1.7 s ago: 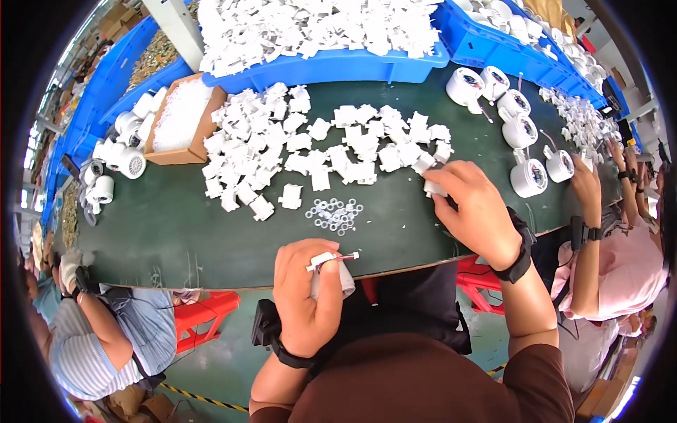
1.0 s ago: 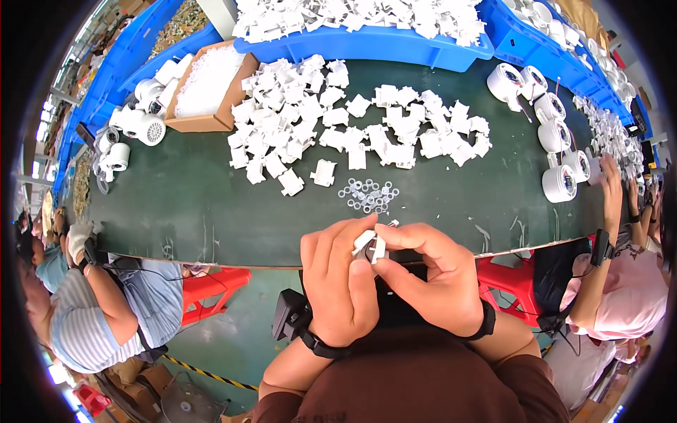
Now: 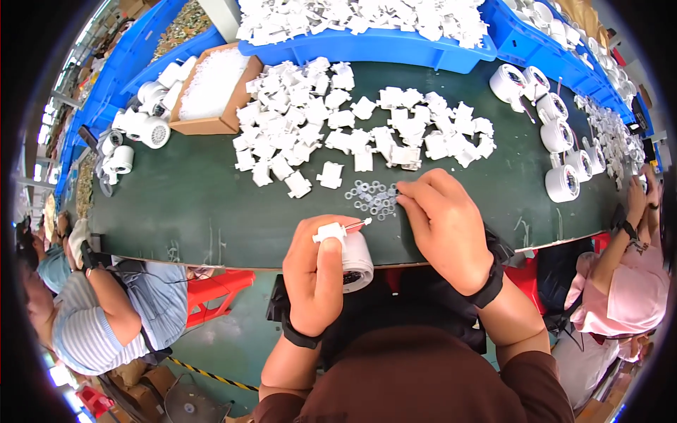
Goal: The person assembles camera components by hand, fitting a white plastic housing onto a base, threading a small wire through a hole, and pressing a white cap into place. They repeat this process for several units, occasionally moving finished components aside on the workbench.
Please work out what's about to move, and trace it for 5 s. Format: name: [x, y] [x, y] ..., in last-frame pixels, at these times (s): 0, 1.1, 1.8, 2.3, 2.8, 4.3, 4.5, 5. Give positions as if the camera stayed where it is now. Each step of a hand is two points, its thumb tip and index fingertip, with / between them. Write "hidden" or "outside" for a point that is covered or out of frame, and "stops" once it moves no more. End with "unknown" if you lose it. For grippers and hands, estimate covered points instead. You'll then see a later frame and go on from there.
white cylindrical camera housing: [352, 262] [369, 275] [384, 269] [374, 270] [288, 261] [128, 185] stops
white cylindrical camera housing: [562, 183] [562, 183] [562, 183] [562, 183] [562, 183] [391, 269] stops
small white plastic cap: [331, 234] [359, 245] [386, 256] [385, 252] hidden hidden hidden hidden
small clear plastic ring: [396, 191] [382, 252] [391, 250] [388, 251] hidden hidden hidden hidden
left hand: [334, 240]/[350, 226] [361, 256]/[368, 241] [388, 261]/[387, 240] [387, 258]/[380, 248] [284, 262]/[278, 255] [386, 255]/[389, 240] [389, 259]/[392, 244] [394, 259]/[393, 248]
right hand: [409, 200]/[409, 189] [398, 265]/[392, 258] [401, 261]/[396, 251] [402, 252]/[390, 241] [457, 224]/[466, 208] [406, 256]/[400, 243] [408, 259]/[400, 249] [469, 168]/[471, 151]

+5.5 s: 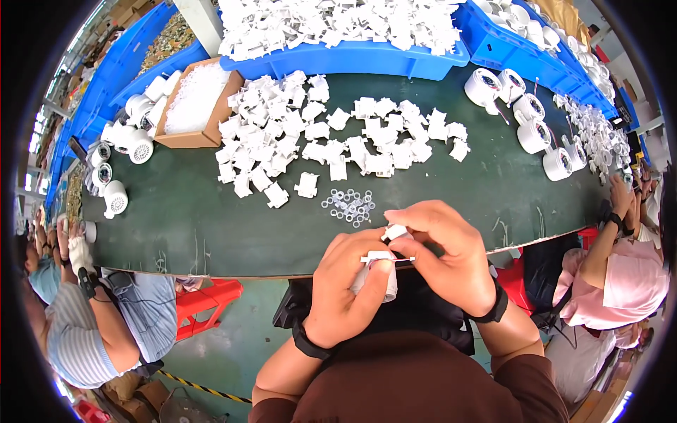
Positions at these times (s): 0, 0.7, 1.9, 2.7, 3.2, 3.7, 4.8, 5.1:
white cylindrical camera housing: [379, 280] [353, 267] [345, 278] [342, 294] [348, 289] [355, 291] [354, 273] [351, 270]
small white plastic cap: [395, 233] [367, 260] [339, 261] [339, 258] [332, 253] [339, 255] [366, 258] [368, 254]
small white plastic cap: hidden [401, 226] [401, 226] [401, 226] [401, 226] [401, 226] [437, 179] [444, 175]
left hand: [384, 264]/[391, 257] [353, 265]/[355, 234] [348, 270]/[346, 247] [322, 255]/[349, 249] [318, 251]/[332, 234] [327, 250]/[344, 237] [363, 265]/[360, 245] [365, 262]/[361, 245]
right hand: [406, 243]/[389, 217] [374, 279]/[364, 240] [373, 259]/[363, 249] [372, 265]/[359, 254] [369, 263]/[361, 257] [371, 254]/[370, 246] [440, 193]/[439, 171] [378, 210]/[371, 198]

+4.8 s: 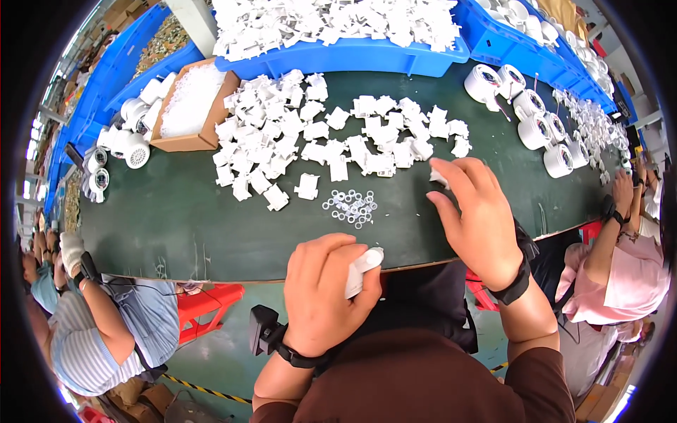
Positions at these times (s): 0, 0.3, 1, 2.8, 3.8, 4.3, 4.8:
white cylindrical camera housing: [358, 277] [350, 276] [354, 274] [339, 272] [104, 181] stops
white cylindrical camera housing: [534, 132] [534, 132] [534, 132] [534, 132] [534, 132] [486, 142] [477, 146]
white cylindrical camera housing: [557, 161] [557, 161] [557, 161] [557, 161] [557, 161] [530, 183] [537, 183]
white cylindrical camera housing: [529, 105] [529, 105] [529, 105] [529, 105] [529, 105] [505, 100] [508, 124]
white cylindrical camera housing: [554, 127] [554, 127] [554, 127] [554, 127] [547, 126] [527, 152] [531, 147]
small clear plastic ring: hidden [363, 197] [395, 182] [377, 251] hidden hidden hidden
left hand: [366, 266]/[363, 246] [367, 263]/[364, 246] [372, 261]/[367, 245] [367, 263]/[366, 251] [255, 235]/[226, 202] [254, 230]/[233, 205] [259, 230]/[243, 211]
right hand: [442, 191]/[441, 169] [380, 209]/[372, 198] [406, 187]/[399, 178] [385, 248]/[375, 241] [541, 107]/[551, 101] [509, 112]/[515, 102] [476, 67]/[479, 66]

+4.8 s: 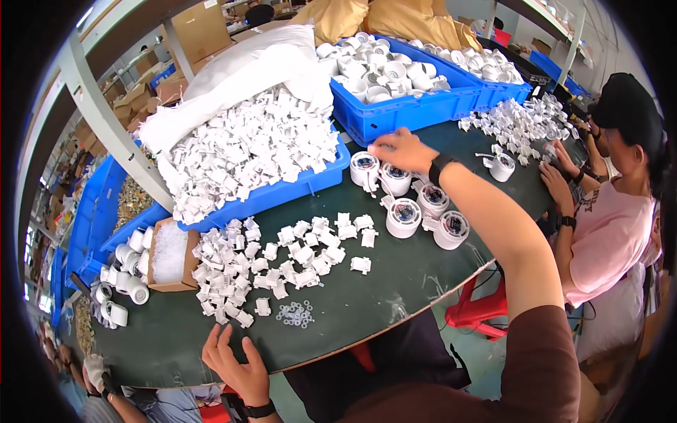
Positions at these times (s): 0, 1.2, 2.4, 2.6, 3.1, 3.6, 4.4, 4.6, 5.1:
white cylindrical camera housing: [403, 217] [408, 271] [335, 359] [332, 364] [339, 369] [339, 366] [332, 350] [335, 350] [336, 346]
small white plastic cap: [361, 264] [361, 264] [361, 264] [361, 264] [339, 302] [330, 338] [308, 347] [306, 345] [320, 338]
left hand: [243, 341]/[227, 329] [319, 361]/[314, 344] [316, 350]/[316, 340] [316, 351]/[313, 342] [306, 347]/[318, 340] [300, 349]/[310, 342] [304, 356]/[300, 332] [310, 354]/[303, 333] [321, 345]/[313, 331]
right hand: [374, 151]/[381, 145] [395, 302]/[396, 253] [327, 347]/[321, 342] [336, 343]/[325, 331] [347, 308]/[334, 287] [339, 346]/[314, 329] [317, 357]/[301, 336] [317, 356]/[302, 336] [334, 282]/[334, 277]

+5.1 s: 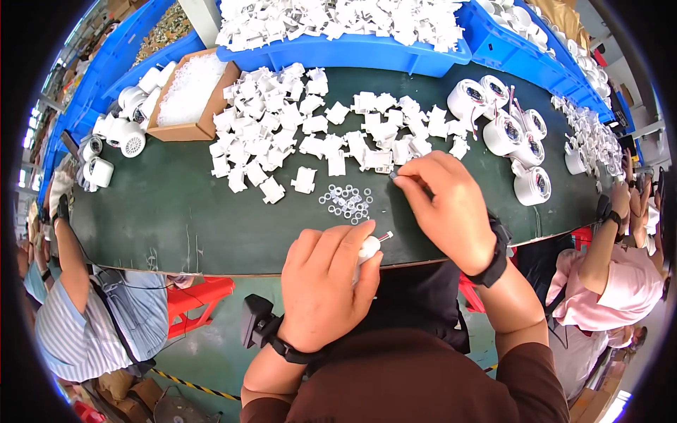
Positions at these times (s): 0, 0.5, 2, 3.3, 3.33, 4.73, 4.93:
white cylindrical camera housing: [363, 259] [359, 266] [162, 198] hidden hidden hidden hidden
white cylindrical camera housing: [532, 186] [532, 186] [532, 186] [361, 270] [361, 270] [370, 265] [378, 263]
small white plastic cap: hidden [399, 173] [399, 173] [399, 173] [399, 173] [373, 253] [370, 250]
small clear plastic ring: [392, 176] [391, 232] hidden hidden hidden hidden hidden
left hand: [367, 256]/[367, 236] [368, 258]/[364, 236] [207, 230]/[164, 206] [363, 256]/[366, 243] [365, 256]/[367, 243] [366, 266]/[364, 225] [374, 268]/[369, 229]
right hand: [407, 181]/[410, 175] [404, 234]/[397, 227] [522, 187]/[552, 163] [383, 257]/[380, 246] [382, 257]/[379, 247] [375, 275]/[372, 236] [371, 274]/[374, 236]

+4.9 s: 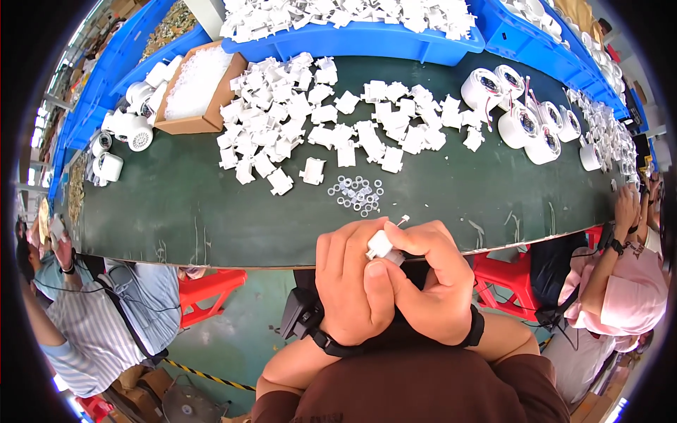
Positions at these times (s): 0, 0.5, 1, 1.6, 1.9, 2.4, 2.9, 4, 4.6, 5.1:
white cylindrical camera housing: [389, 257] [345, 256] [353, 254] [363, 262] [360, 262] [355, 264] [261, 245] [133, 157] stops
white cylindrical camera housing: [481, 90] [481, 90] [481, 90] [481, 90] [481, 90] [481, 90] [481, 90] [383, 262] [370, 259] [368, 262]
small white plastic cap: [380, 244] [333, 237] [366, 233] [376, 248] [374, 250] [376, 243] hidden hidden hidden hidden
small clear plastic ring: hidden hidden [378, 193] [384, 241] [380, 247] [381, 241] hidden hidden hidden hidden
left hand: [383, 263]/[380, 223] [345, 244]/[344, 222] [368, 241]/[357, 226] [376, 255]/[375, 234] [375, 256]/[370, 236] [375, 249]/[366, 240] [270, 251]/[269, 235] [399, 266]/[391, 224] [366, 245]/[371, 232] [367, 245]/[369, 237]
right hand: [381, 269]/[384, 230] [419, 200]/[415, 194] [398, 196]/[391, 187] [400, 251]/[388, 244] [393, 250]/[381, 243] [392, 240]/[383, 232] [419, 212]/[418, 199] [412, 232]/[374, 261] [391, 250]/[387, 241] [412, 212]/[401, 208]

